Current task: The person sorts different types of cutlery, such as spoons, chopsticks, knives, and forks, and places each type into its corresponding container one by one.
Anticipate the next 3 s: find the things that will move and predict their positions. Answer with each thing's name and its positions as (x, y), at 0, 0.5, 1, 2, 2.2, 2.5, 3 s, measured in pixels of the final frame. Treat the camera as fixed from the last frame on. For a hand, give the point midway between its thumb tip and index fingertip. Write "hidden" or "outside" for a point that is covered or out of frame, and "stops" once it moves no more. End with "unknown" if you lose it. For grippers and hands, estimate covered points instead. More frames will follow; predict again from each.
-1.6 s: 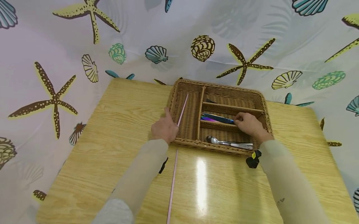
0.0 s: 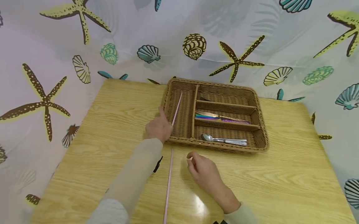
pink chopstick: (168, 185) (169, 185) (170, 184) (182, 176) (187, 160) (193, 139) (189, 118)
right hand: (188, 158) (170, 193) (168, 193) (185, 185) (189, 172) (192, 149) (189, 121)

